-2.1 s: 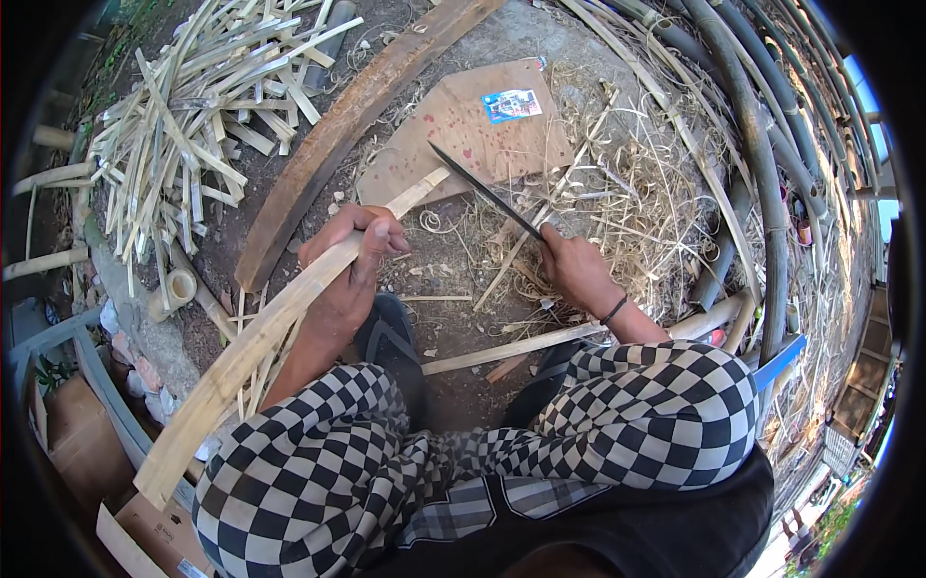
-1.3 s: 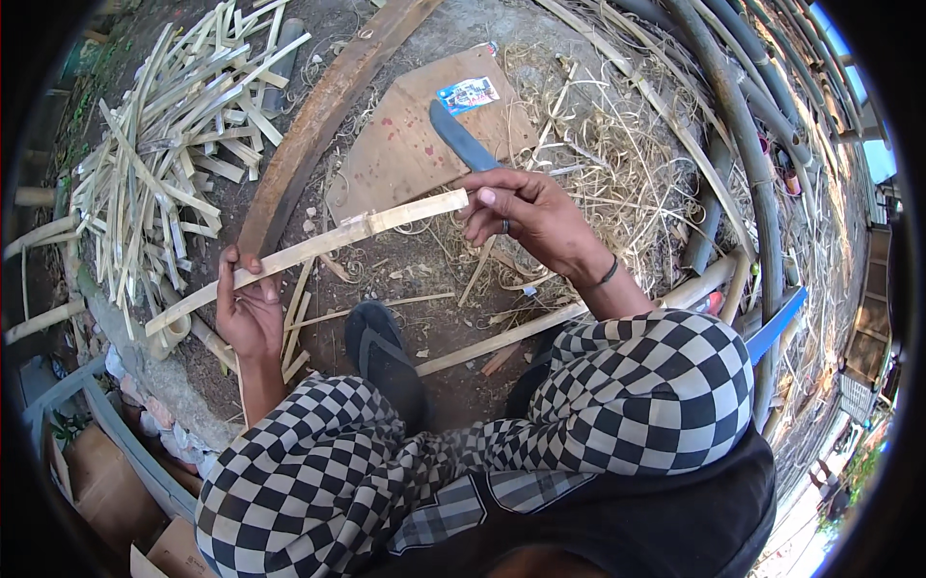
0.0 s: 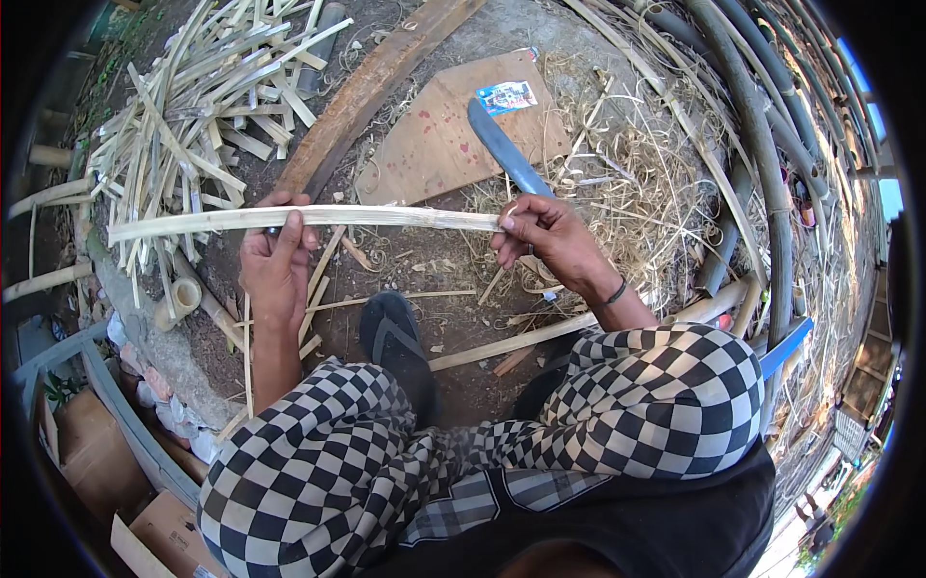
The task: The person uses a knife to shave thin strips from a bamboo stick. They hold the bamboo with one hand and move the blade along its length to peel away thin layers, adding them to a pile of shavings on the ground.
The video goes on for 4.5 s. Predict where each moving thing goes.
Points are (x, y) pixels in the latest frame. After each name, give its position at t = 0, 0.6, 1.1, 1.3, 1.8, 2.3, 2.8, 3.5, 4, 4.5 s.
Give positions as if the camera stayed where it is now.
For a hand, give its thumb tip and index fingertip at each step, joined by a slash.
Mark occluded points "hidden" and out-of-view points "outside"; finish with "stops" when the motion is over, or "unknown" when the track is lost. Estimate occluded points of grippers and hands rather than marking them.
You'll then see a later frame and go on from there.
long-bladed knife: (521, 172) (518, 170) (534, 189) (531, 187) (535, 176) (553, 138) (749, 176) hidden (418, 162) (410, 110)
flat bamboo strip: (311, 215) (271, 206) (250, 58) (281, 20) outside (210, 36) (191, 137) (215, 150) (225, 158) (279, 158)
left hand: (294, 214)/(288, 190) (301, 198)/(304, 185) (314, 106)/(280, 70) outside outside unknown
right hand: (507, 215)/(501, 219) (512, 222)/(516, 203) (554, 224)/(565, 192) (553, 232)/(558, 200) (559, 214)/(550, 183) (574, 190)/(577, 157) (740, 246)/(750, 195) unknown

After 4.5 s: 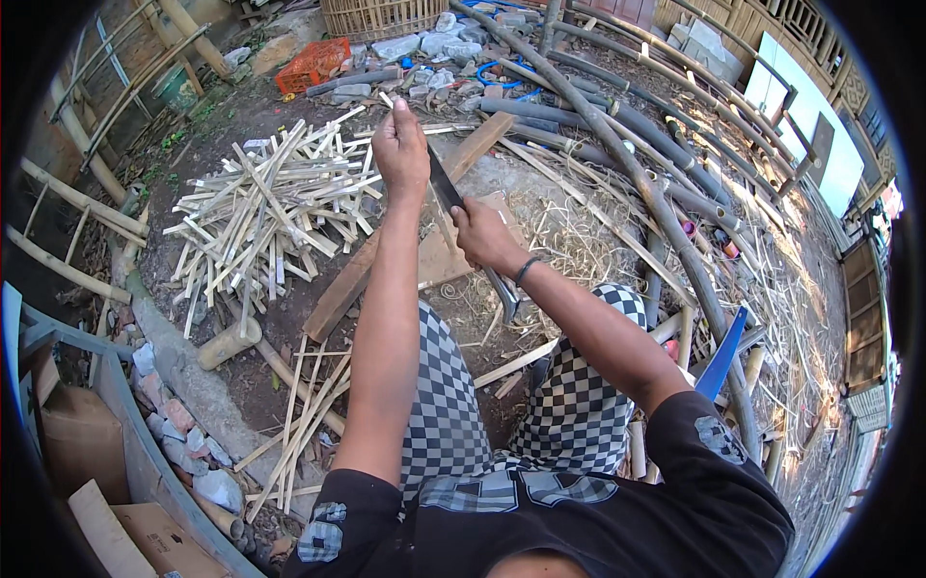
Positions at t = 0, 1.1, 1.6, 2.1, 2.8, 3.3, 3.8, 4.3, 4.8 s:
long-bladed knife: (454, 207) (407, 201) (408, 203) (407, 200) (422, 215) (457, 242) (475, 264) (413, 220) (420, 219)
flat bamboo strip: (431, 199) hidden (376, 197) (372, 200) (377, 207) (379, 204) (377, 201) (388, 215) (371, 192)
left hand: (401, 96)/(414, 125) (328, 122)/(350, 146) (332, 116)/(353, 141) (320, 120)/(341, 142) (323, 119)/(343, 142) (328, 114)/(347, 137) (323, 114)/(344, 135) (322, 125)/(349, 145) (311, 124)/(334, 141)
right hand: (455, 212)/(459, 218) (411, 201)/(417, 203) (409, 205)/(418, 205) (415, 213)/(420, 213) (432, 226)/(440, 230) (460, 247)/(465, 243) (480, 278)/(488, 276) (417, 227)/(422, 227) (429, 241)/(432, 236)

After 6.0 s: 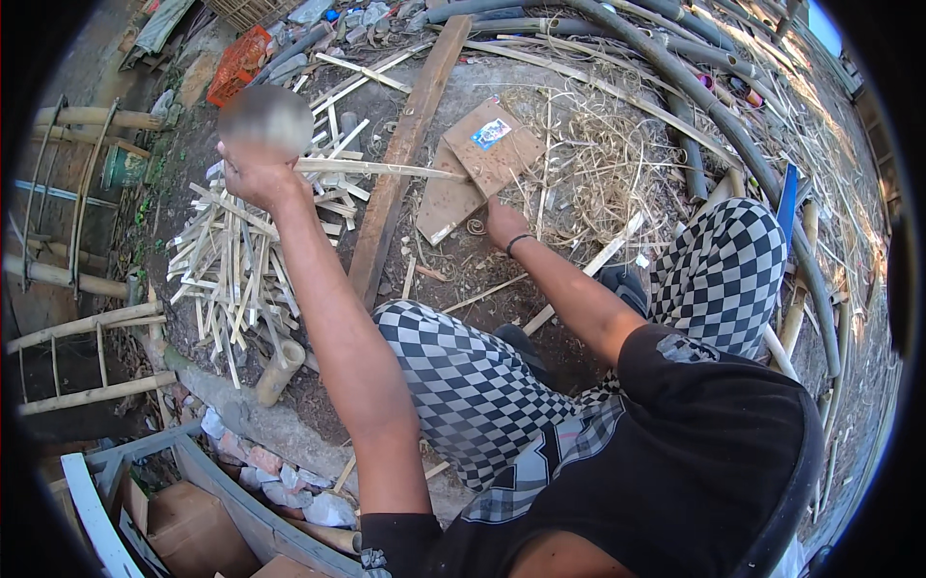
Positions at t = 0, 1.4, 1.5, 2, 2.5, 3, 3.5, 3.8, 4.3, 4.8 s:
long-bladed knife: (475, 184) (379, 169) (384, 173) (372, 169) (422, 181) (432, 172) (455, 194) (446, 187) (498, 226) (473, 196)
flat bamboo strip: (347, 166) (366, 169) (365, 178) (364, 170) (371, 184) (365, 166) (361, 173) (360, 167) (370, 153) (381, 150)
left hand: (222, 135)/(251, 141) (246, 142)/(293, 162) (238, 153)/(285, 170) (243, 150)/(284, 168) (249, 153)/(285, 175) (241, 141)/(275, 160) (243, 150)/(272, 170) (238, 140)/(273, 164) (265, 120)/(291, 125) (297, 101)/(326, 122)
right hand: (491, 209)/(494, 200) (412, 213)/(410, 193) (417, 217)/(415, 195) (425, 215)/(420, 198) (438, 199)/(433, 186) (450, 190)/(446, 181) (467, 206)/(463, 196) (473, 211)/(471, 202) (499, 239)/(498, 234) (480, 204)/(482, 204)

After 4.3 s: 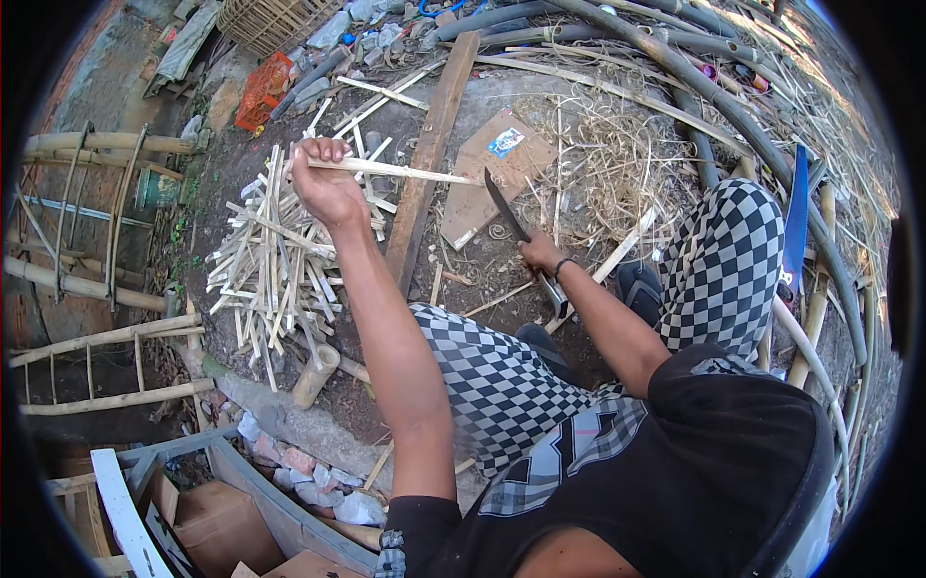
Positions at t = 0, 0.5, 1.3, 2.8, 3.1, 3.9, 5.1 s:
long-bladed knife: (518, 231) (487, 202) (421, 183) (424, 181) (416, 179) (495, 202) (635, 21)
flat bamboo strip: (386, 169) (395, 166) (404, 174) (401, 175) (404, 176) (381, 184) (429, 7)
left hand: (293, 145)/(316, 148) (318, 128)/(346, 145) (314, 145)/(333, 163) (325, 143)/(337, 174) (333, 139)/(343, 173) (289, 172)/(307, 199) (275, 148)/(271, 151)
right hand: (519, 243)/(520, 239) (494, 210)/(496, 209) (449, 208)/(449, 202) (451, 206)/(456, 206) (446, 205)/(446, 198) (485, 206)/(493, 204) outside

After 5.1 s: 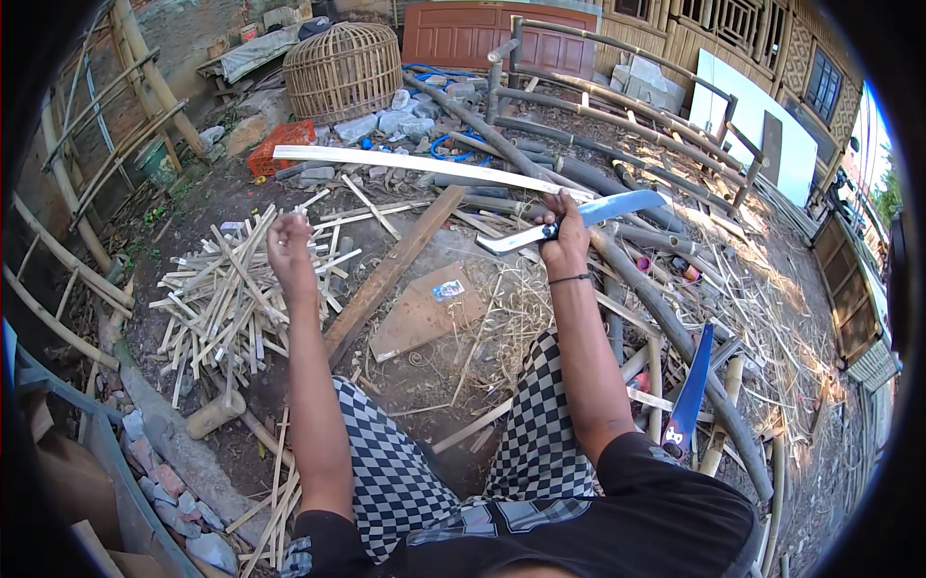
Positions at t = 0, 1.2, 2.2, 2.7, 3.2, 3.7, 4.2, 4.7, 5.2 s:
long-bladed knife: (576, 218) (542, 230) (574, 215) (576, 208) (565, 185) (541, 183) (478, 209) (478, 197) (452, 229)
flat bamboo strip: (441, 166) (387, 254) (462, 203) (468, 240) (446, 228) (444, 212) (455, 210) (455, 197) (486, 200)
left hand: (300, 213)/(293, 213) (420, 245)/(419, 235) (371, 254)/(334, 188) (394, 278)/(387, 293) (376, 258)/(358, 270) (369, 252)/(350, 267) (378, 248)/(359, 263) (385, 243)/(365, 260) (410, 257)/(403, 260)
right hand: (563, 185)/(561, 191) (535, 193)/(537, 201) (560, 189)/(562, 201) (569, 185)/(564, 195) (566, 188)/(557, 198) (524, 194)/(523, 219) (483, 213)/(486, 235) (466, 215)/(468, 235) (451, 237)/(449, 230)

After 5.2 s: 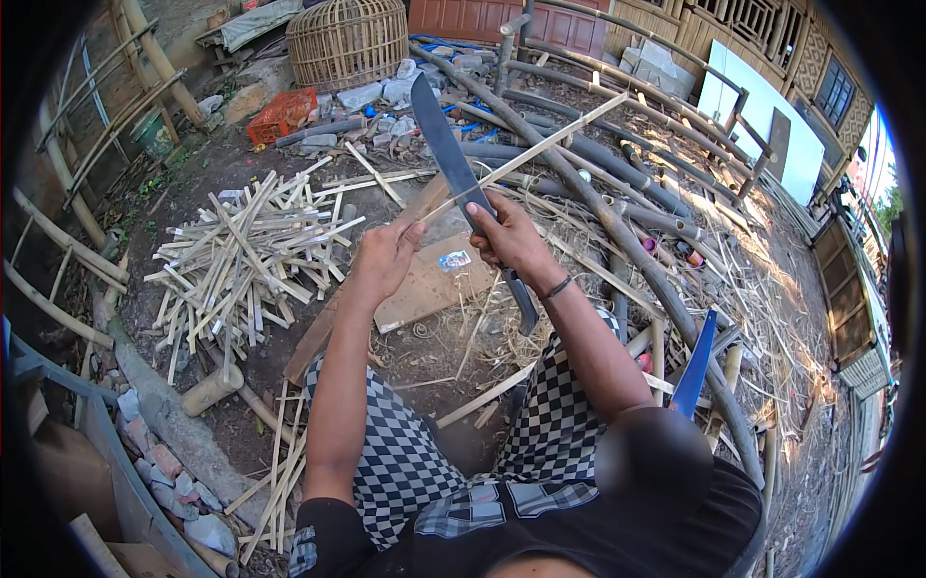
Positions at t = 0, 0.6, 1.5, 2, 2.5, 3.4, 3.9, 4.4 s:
long-bladed knife: (470, 195) (430, 226) (422, 257) (430, 283) (441, 269) (432, 287) (433, 298) (437, 315)
flat bamboo strip: (506, 168) (439, 167) (427, 215) (440, 222) (444, 213) (445, 219) (438, 225) (423, 216)
left hand: (425, 223)/(415, 226) (453, 165)/(437, 148) (434, 232)/(424, 223) (443, 233)/(437, 223) (444, 229)/(437, 221) (445, 231)/(439, 222) (443, 230)/(437, 219) (429, 224)/(423, 213)
right hand: (470, 203)/(466, 197) (444, 238)/(441, 221) (437, 275)/(442, 274) (447, 292)/(448, 289) (448, 274)/(450, 270) (448, 297)/(448, 296) (447, 311)/(450, 309) (448, 328)/(453, 329)

